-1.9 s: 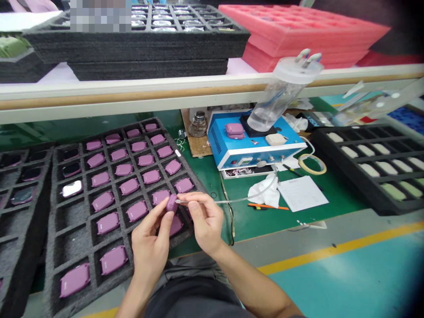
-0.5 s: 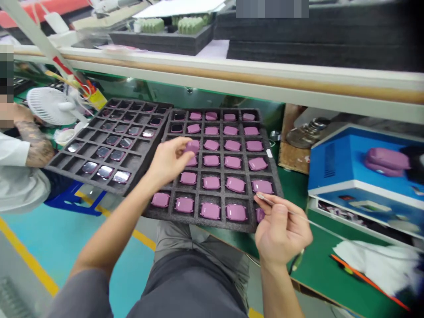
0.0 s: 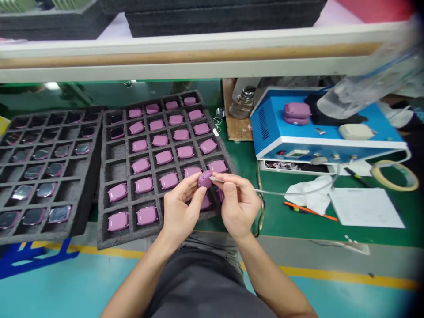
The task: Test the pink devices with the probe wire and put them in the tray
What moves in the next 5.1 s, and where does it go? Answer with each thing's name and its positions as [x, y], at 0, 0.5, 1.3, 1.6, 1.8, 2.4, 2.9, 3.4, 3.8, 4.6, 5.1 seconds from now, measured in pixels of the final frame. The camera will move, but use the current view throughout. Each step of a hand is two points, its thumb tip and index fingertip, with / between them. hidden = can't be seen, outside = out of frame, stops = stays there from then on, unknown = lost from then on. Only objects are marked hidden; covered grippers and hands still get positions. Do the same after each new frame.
probe wire with metal tip: [248, 188] [248, 189] [255, 185] [257, 185] [257, 185] [258, 184] [257, 184] [255, 185] [251, 192] [229, 195] [250, 190]
pink device: [205, 180] [205, 181] [204, 176] [204, 177] [205, 177] [205, 177] [205, 176] [204, 177] [195, 178] [116, 168] [116, 168]
pink device: [117, 133] [117, 133] [117, 133] [117, 133] [117, 133] [117, 133] [117, 133] [117, 133] [117, 133] [116, 138] [201, 183]
left hand: [207, 187]/[204, 173] [207, 189]/[205, 174] [207, 186]/[202, 172] [206, 186]/[202, 171] [206, 186]/[202, 171] [206, 186]/[202, 171] [207, 186]/[202, 171] [207, 186]/[203, 172] [183, 188]/[188, 173] [110, 136]/[115, 134] [202, 189]/[198, 177]

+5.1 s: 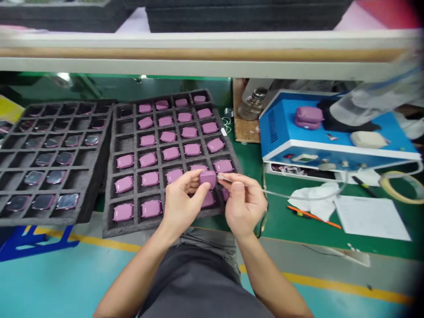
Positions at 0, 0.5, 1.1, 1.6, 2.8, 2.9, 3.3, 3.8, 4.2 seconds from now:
probe wire with metal tip: [258, 189] [259, 188] [259, 187] [259, 187] [267, 184] stops

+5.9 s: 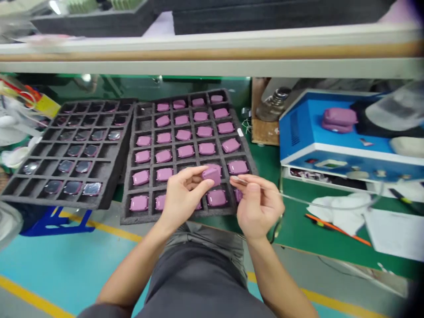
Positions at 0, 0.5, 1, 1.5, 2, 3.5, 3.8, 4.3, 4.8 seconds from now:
probe wire with metal tip: [275, 193] [277, 189] [276, 188] [275, 188] [275, 188] [275, 190] [274, 190] [283, 185] [282, 185]
pink device: [211, 175] [223, 168] [225, 168] [224, 168] [224, 169] [222, 173] [221, 173] [231, 167] [231, 167]
left hand: [216, 184]/[211, 171] [225, 175]/[213, 162] [228, 178]/[215, 165] [229, 179]/[215, 165] [230, 181]/[217, 167] [227, 183]/[217, 169] [227, 183]/[217, 169] [229, 177]/[215, 164] [229, 177]/[214, 164]
right hand: [251, 183]/[245, 180] [249, 181]/[245, 177] [247, 180]/[243, 176] [247, 179]/[243, 176] [247, 180]/[243, 177] [245, 182]/[240, 179] [245, 181]/[240, 178] [249, 176]/[241, 173] [249, 175]/[241, 172]

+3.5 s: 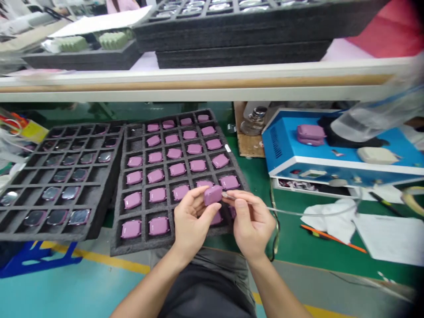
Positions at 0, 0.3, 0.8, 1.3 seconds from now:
probe wire with metal tip: [266, 208] [266, 208] [273, 203] [272, 203]

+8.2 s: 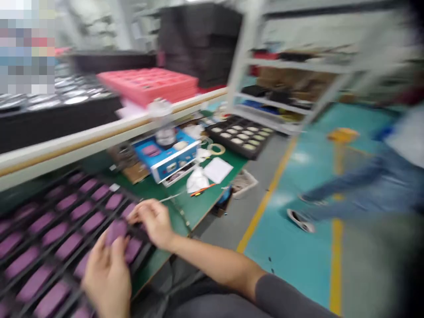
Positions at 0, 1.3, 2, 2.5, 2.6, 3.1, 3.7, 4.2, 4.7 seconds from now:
probe wire with metal tip: [164, 199] [157, 214] [154, 216] [154, 216] [154, 216] [153, 215] [154, 211] [155, 207] [156, 205]
pink device: hidden [117, 246] [118, 241] [118, 242] [118, 242] [117, 240] [116, 239] stops
right hand: [140, 209]/[135, 213] [142, 219]/[138, 221] [137, 227]/[132, 228] [137, 227]/[132, 228] [137, 227]/[132, 228] [135, 226]/[130, 228] [132, 223]/[126, 226] [131, 220]/[125, 224] [130, 219]/[124, 223]

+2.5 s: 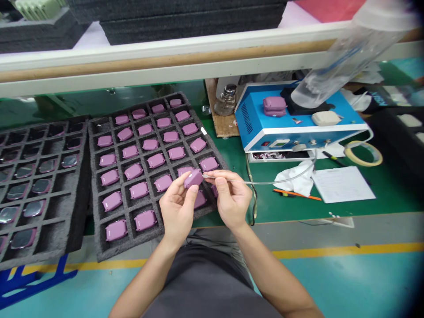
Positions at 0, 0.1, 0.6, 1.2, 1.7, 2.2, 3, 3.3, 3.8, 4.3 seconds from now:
probe wire with metal tip: [245, 183] [245, 183] [246, 181] [248, 178] [251, 173] [253, 172] [248, 179] [243, 182] [248, 177] [248, 178]
right hand: [218, 179]/[212, 177] [218, 179]/[212, 177] [217, 177]/[211, 176] [217, 173]/[210, 172] [219, 170]/[210, 169] [220, 169]/[209, 167] [217, 176]/[209, 175] [216, 179]/[208, 178] [217, 174]/[209, 174] [217, 174]/[209, 173]

